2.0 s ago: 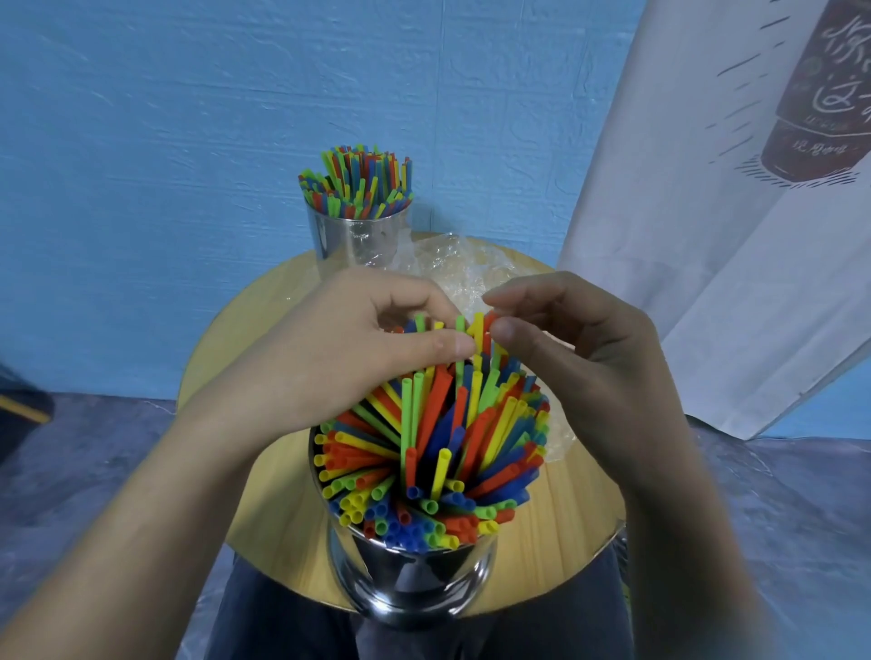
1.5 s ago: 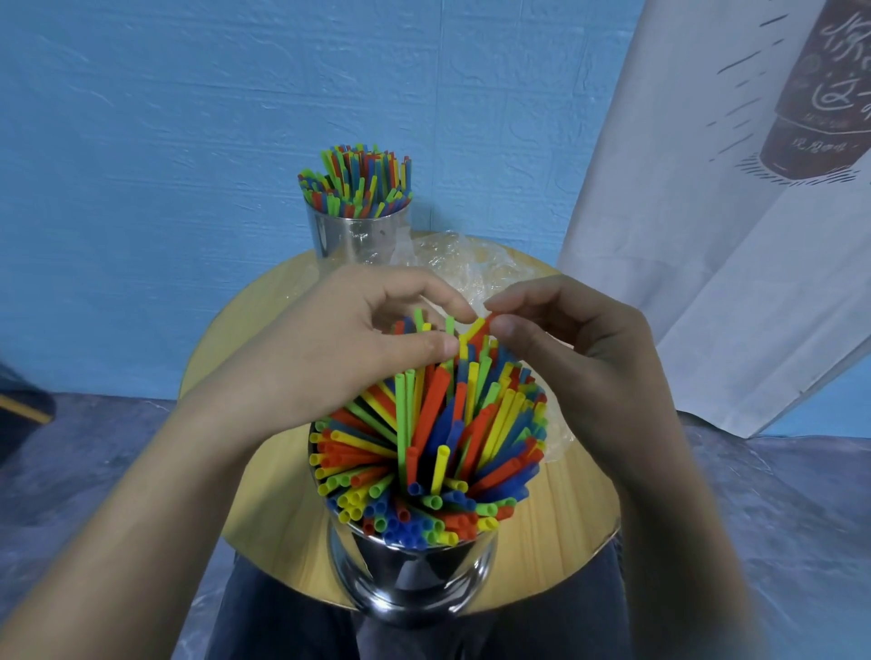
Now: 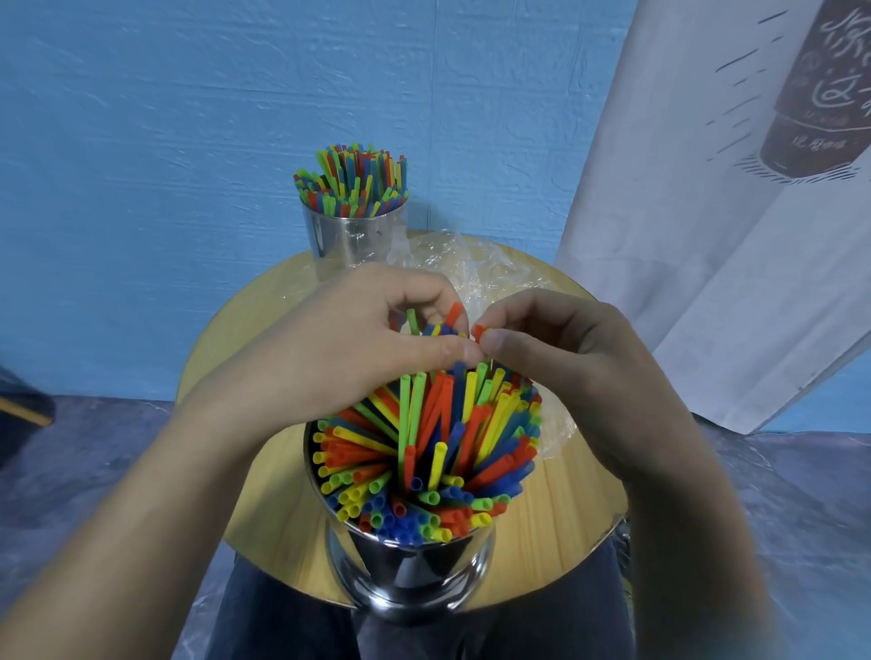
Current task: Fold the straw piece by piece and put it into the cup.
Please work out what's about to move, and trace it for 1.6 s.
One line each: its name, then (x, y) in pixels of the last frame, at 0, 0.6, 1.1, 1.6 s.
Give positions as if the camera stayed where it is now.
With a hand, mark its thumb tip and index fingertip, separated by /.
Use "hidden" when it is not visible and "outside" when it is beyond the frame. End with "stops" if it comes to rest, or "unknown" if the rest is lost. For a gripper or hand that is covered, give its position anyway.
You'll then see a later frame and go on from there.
bunch of red and yellow straws: hidden (478, 343) (476, 330) (444, 284)
left hand: (497, 352)/(469, 342) (504, 321)/(482, 309) (495, 319)/(480, 303) (449, 232)/(450, 224)
right hand: (490, 336)/(479, 342) (494, 309)/(492, 313) (500, 314)/(496, 303) (473, 330)/(460, 334)

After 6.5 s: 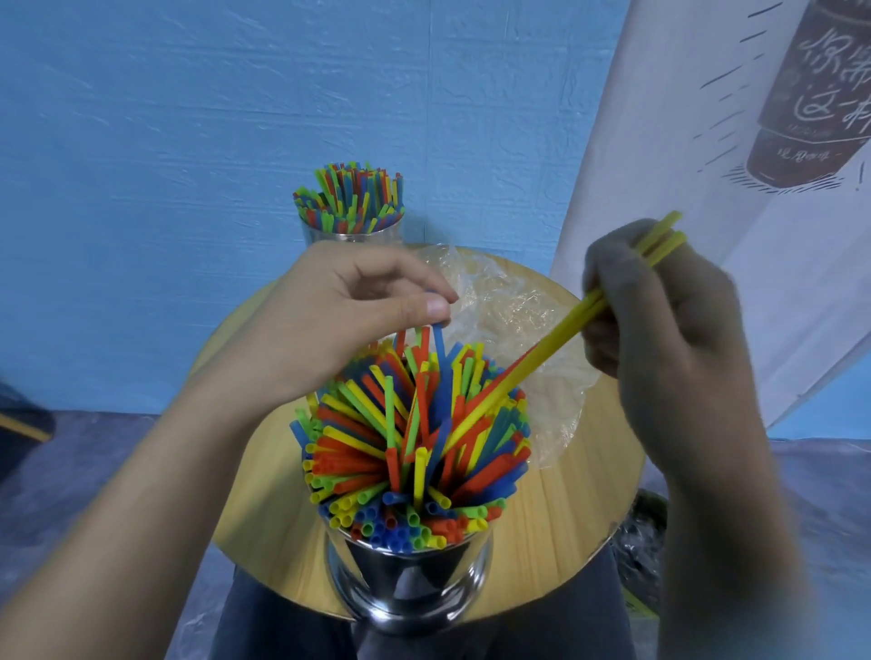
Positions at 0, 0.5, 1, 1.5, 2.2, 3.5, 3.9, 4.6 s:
bunch of red and yellow straws: (561, 335) (457, 397) hidden hidden hidden hidden hidden hidden
blue plastic straw: (441, 362) (439, 349) (388, 281) (421, 246) (540, 303) hidden hidden hidden
yellow plastic straw: hidden hidden hidden hidden hidden (351, 261) (535, 271) (494, 340)
left hand: (441, 309)/(449, 299) (450, 297)/(443, 287) (321, 166)/(322, 155) (262, 173)/(255, 187) (385, 390)/(387, 342) (219, 186)/(220, 194) (374, 285)/(364, 299) (410, 370)/(390, 349)
right hand: (605, 248)/(595, 303) (464, 325)/(451, 335) (447, 390)/(463, 378) (509, 293)/(484, 296) (586, 263)/(569, 255) (468, 337)/(451, 324) (594, 264)/(564, 259) (483, 322)/(516, 246)

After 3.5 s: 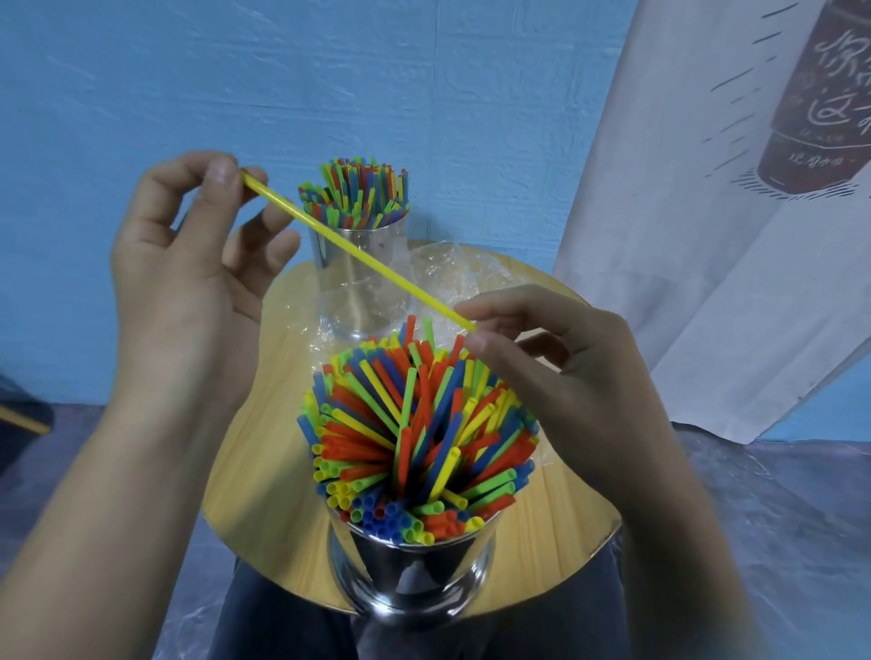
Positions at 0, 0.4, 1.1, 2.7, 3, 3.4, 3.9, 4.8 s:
yellow plastic straw: (361, 254) (545, 267) (503, 336) hidden hidden hidden hidden hidden
yellow plastic straw: hidden hidden hidden (418, 257) (578, 279) (487, 350) hidden hidden
left hand: (230, 178)/(231, 186) (382, 280)/(373, 293) (417, 365)/(397, 344) (245, 199)/(251, 208) (401, 338)/(412, 308) (424, 360)/(451, 308) (466, 378)/(481, 349) (465, 364)/(469, 348)
right hand: (477, 332)/(461, 319) (605, 261)/(575, 256) (492, 318)/(527, 241) (519, 304)/(509, 294) (680, 238)/(656, 244) (483, 323)/(502, 289) (486, 356)/(485, 351) (500, 343)/(471, 347)

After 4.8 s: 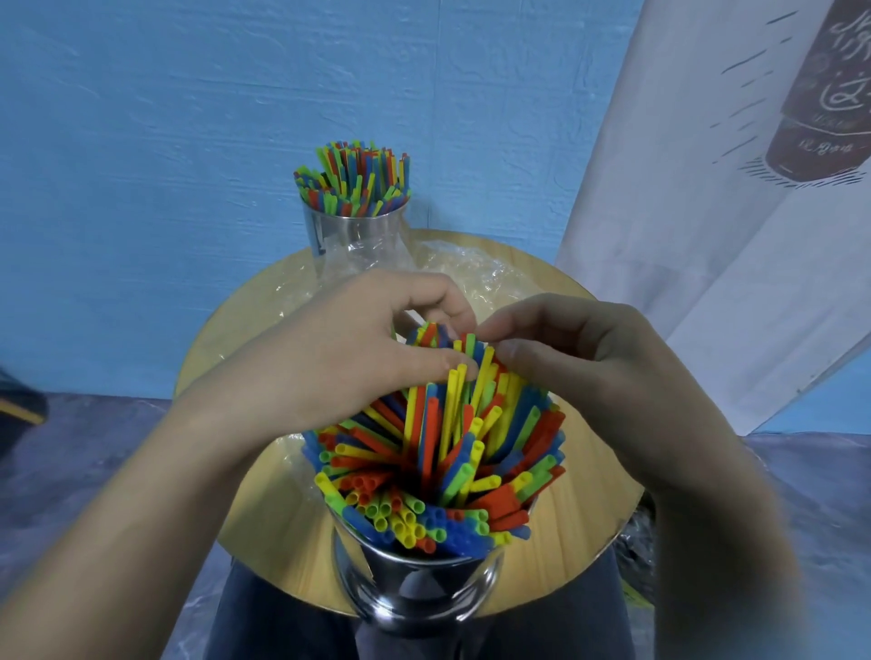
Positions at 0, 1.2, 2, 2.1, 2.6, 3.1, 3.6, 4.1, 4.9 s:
blue plastic straw: hidden hidden hidden hidden (455, 351) (421, 245) (485, 254) (624, 284) hidden
left hand: (471, 363)/(477, 346) (468, 366)/(466, 310) (464, 362)/(462, 347) (470, 364)/(464, 346) (474, 342)/(464, 333) (386, 175)/(386, 163) (350, 230)/(328, 223) (451, 335)/(454, 348) (338, 147)/(352, 152)
right hand: (510, 341)/(479, 345) (499, 351)/(459, 357) (484, 345)/(466, 352) (486, 345)/(468, 350) (483, 344)/(477, 347) (476, 319)/(463, 321) (543, 280)/(541, 266) (672, 239)/(659, 248) (498, 337)/(482, 334)

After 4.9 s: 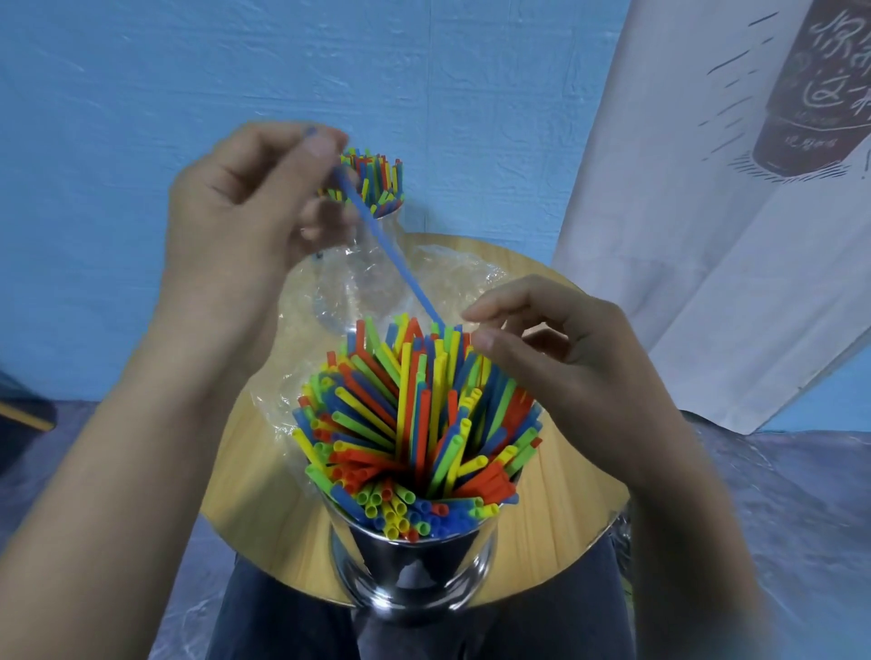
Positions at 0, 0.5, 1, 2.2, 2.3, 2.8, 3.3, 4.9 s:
blue plastic straw: (386, 245) (500, 246) (606, 285) hidden hidden hidden hidden hidden
left hand: (325, 152)/(338, 157) (352, 238)/(358, 254) (453, 345)/(460, 338) (440, 369)/(442, 345) (441, 368)/(437, 346) (440, 343)/(435, 336) (444, 330)/(453, 313) (382, 264)/(375, 272)
right hand: (481, 329)/(465, 326) (572, 256)/(564, 243) (666, 231)/(635, 238) (477, 339)/(460, 343) (479, 337)/(464, 339) (485, 337)/(466, 346) (488, 333)/(469, 344) (620, 244)/(584, 238)

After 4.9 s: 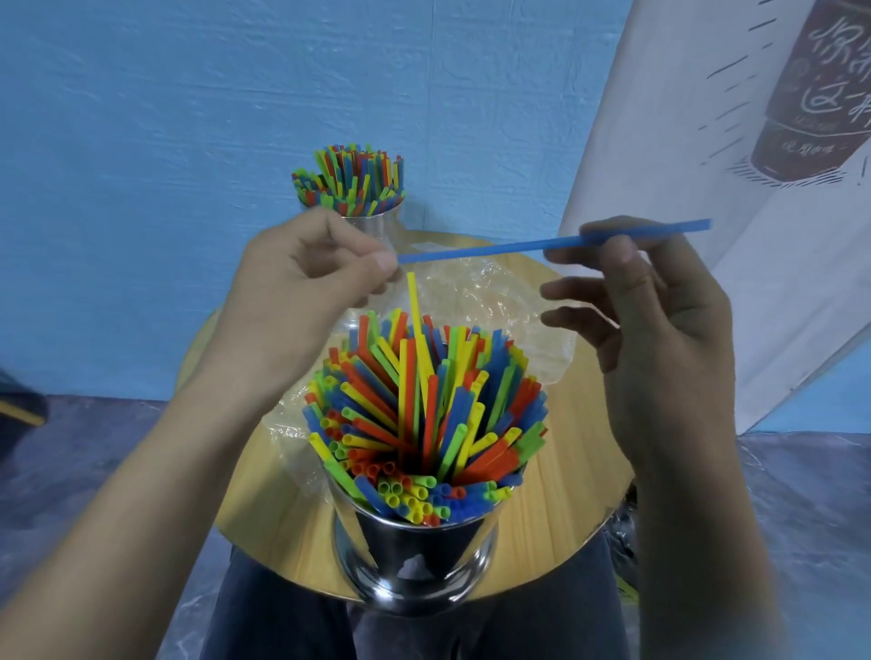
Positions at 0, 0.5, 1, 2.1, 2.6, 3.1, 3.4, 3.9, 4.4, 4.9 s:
blue plastic straw: (551, 242) (569, 261) (587, 279) hidden hidden hidden hidden hidden hidden hidden
red plastic straw: hidden hidden hidden hidden hidden (470, 344) (401, 234) (548, 242) (562, 292) hidden
left hand: (386, 259)/(379, 267) (436, 340)/(460, 340) (441, 321)/(474, 341) (456, 332)/(485, 337) (480, 349)/(495, 344) (474, 307)/(488, 295) (319, 120)/(331, 111) (391, 250)/(386, 249) (450, 360)/(482, 319) (476, 333)/(500, 319)

